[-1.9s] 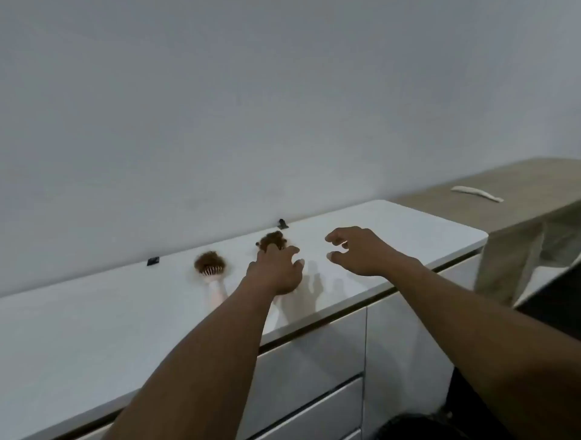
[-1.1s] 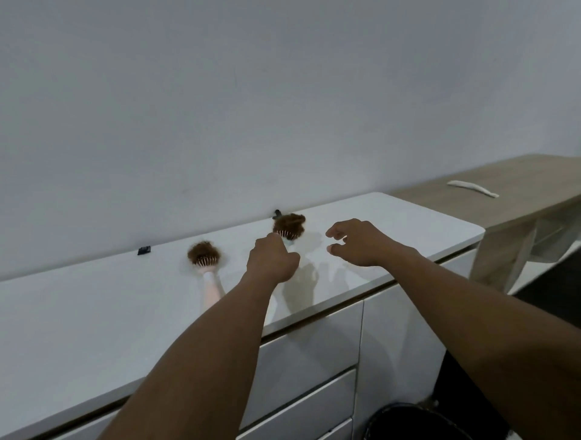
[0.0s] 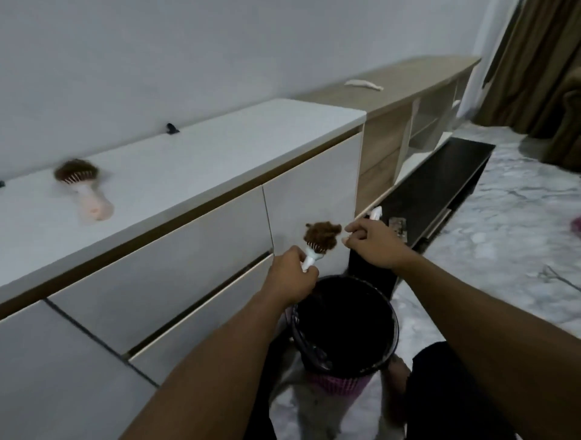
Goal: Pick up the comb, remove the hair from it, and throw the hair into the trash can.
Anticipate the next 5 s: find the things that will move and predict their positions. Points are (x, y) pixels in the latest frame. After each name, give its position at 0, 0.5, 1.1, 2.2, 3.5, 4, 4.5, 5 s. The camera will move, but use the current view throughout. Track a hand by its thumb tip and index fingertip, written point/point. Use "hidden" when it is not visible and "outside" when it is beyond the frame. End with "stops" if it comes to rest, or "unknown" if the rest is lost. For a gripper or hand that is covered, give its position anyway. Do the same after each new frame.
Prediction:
mint green hairbrush: (311, 256) (322, 310) (328, 318) (333, 309) (335, 307) (333, 303) stops
dark brown hair clump: (322, 235) (332, 291) (336, 299) (338, 291) (346, 282) (347, 289) (345, 286) (346, 283)
left hand: (314, 265)/(306, 265) (323, 320)/(318, 320) (330, 330)/(324, 322) (338, 309)/(340, 320) (339, 311)/(334, 321) (336, 308)/(334, 317) stops
right hand: (345, 240)/(347, 233) (341, 293)/(347, 295) (340, 309)/(347, 308) (342, 299)/(345, 294) (341, 286)/(352, 280) (357, 295)/(356, 292) (344, 296)/(346, 294) (344, 286)/(352, 286)

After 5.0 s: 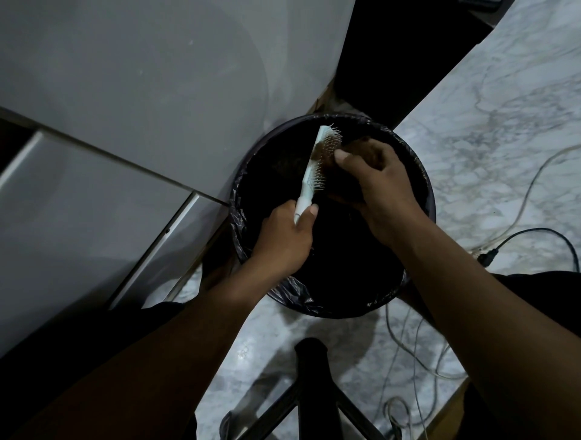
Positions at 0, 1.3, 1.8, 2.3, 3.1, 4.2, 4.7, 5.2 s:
mint green hairbrush: (307, 191) (313, 192) (308, 189) (309, 188) (310, 193) (299, 189) (322, 196) (307, 188)
dark brown hair clump: (348, 154) (356, 160) (352, 161) (354, 167) (367, 164) hidden hidden hidden
left hand: (316, 202)/(308, 223) (318, 204)/(310, 226) (315, 202)/(306, 223) (317, 201)/(309, 222) (316, 206)/(308, 226) (307, 198)/(300, 217) (331, 208)/(317, 227) (316, 200)/(307, 220)
right hand: (339, 155)/(353, 144) (334, 168)/(340, 159) (346, 175)/(360, 139) (348, 168)/(347, 161) (364, 174)/(354, 173) (322, 202)/(342, 183) (356, 168)/(333, 175) (370, 160)/(362, 175)

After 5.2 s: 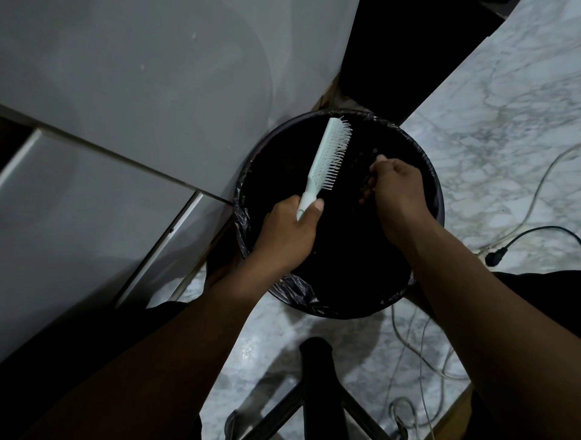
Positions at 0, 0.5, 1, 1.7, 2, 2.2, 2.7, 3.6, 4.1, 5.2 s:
mint green hairbrush: (312, 187) (324, 201) (315, 196) (318, 197) (325, 201) (326, 196) (330, 202) (324, 205) (316, 198) (295, 198)
left hand: (322, 199)/(312, 219) (332, 210)/(327, 228) (324, 205)/(320, 222) (326, 204)/(320, 225) (333, 207)/(326, 228) (334, 204)/(327, 225) (336, 207)/(328, 230) (331, 212)/(323, 232) (322, 204)/(316, 225) (300, 207)/(302, 224)
right hand: (377, 157)/(368, 173) (344, 163)/(347, 166) (328, 172)/(342, 162) (338, 167)/(339, 163) (341, 166)/(344, 174) (371, 149)/(365, 169) (354, 156)/(362, 168) (347, 168)/(351, 182) (360, 172)/(364, 174) (348, 178)/(348, 180)

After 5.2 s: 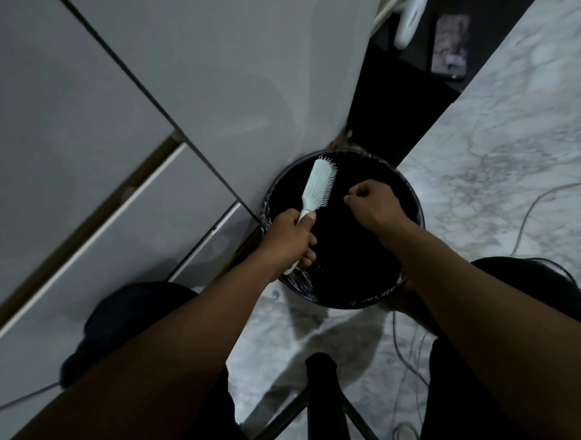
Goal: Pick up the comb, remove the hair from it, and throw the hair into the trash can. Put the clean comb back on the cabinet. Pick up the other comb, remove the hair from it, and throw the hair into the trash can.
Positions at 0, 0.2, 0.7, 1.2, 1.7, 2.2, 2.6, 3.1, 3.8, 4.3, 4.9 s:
mint green hairbrush: (309, 207) (314, 176) outside hidden hidden hidden hidden hidden hidden hidden hidden
left hand: (312, 212)/(313, 224) (318, 182)/(319, 200) unknown
right hand: (347, 195)/(348, 196) (361, 163)/(359, 171) outside unknown

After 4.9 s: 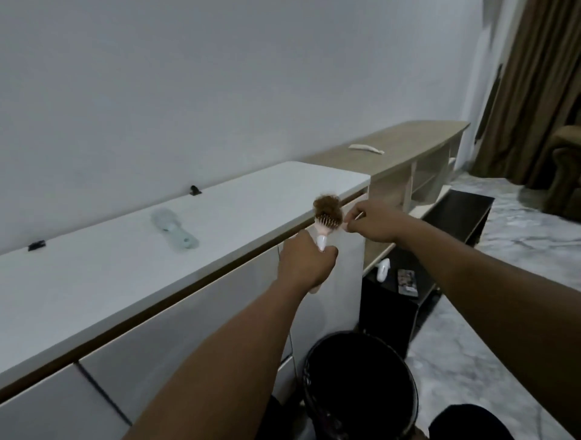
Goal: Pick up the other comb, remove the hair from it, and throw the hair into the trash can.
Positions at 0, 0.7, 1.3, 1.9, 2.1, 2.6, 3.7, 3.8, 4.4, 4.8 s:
pale pink hairbrush: (322, 237) (335, 350) (341, 360) (342, 354) (343, 353) (343, 366) (345, 363) stops
brown hair clump: (328, 208) (345, 331) (349, 344) (349, 338) (350, 338) (354, 350) (358, 352) (359, 351) (364, 348) (362, 354)
left hand: (331, 244)/(315, 247) (340, 368)/(327, 363) (345, 370)/(332, 375) (348, 365)/(337, 369) (349, 357)/(338, 368) (348, 372)/(348, 373) (348, 371)/(346, 371) stops
right hand: (344, 227)/(346, 227) (356, 346)/(355, 348) (351, 348)/(356, 348) (352, 345)/(357, 345) (355, 346)/(357, 347) (361, 356)/(362, 358) (360, 351)/(361, 351) (363, 350)/(363, 350) (352, 345)/(360, 342) (361, 343)/(361, 346)

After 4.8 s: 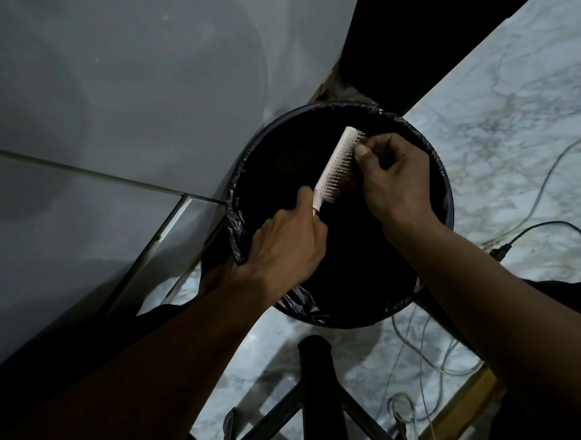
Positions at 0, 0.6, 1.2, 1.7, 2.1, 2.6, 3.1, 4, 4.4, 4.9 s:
pale pink hairbrush: (319, 200) (304, 192) (308, 195) (309, 192) (294, 190) (295, 188) (311, 189) (286, 186) (290, 186) (312, 192)
brown hair clump: (356, 165) (343, 152) (354, 161) (351, 161) (348, 164) hidden hidden hidden hidden hidden
left hand: (319, 213)/(312, 205) (308, 204)/(304, 197) (311, 206)/(304, 202) (314, 204)/(307, 199) (300, 199)/(292, 199) (300, 199)/(291, 194) (314, 199)/(306, 190) (289, 196)/(278, 190) (294, 196)/(282, 187) (316, 201)/(308, 191)
right hand: (358, 144)/(358, 153) (328, 160)/(343, 124) (345, 171)/(355, 170) (328, 176)/(333, 164) (342, 164)/(336, 168) (325, 209)/(355, 182) (337, 180)/(332, 197) (346, 180)/(357, 201) (354, 201)/(358, 195) (349, 165)/(328, 172)

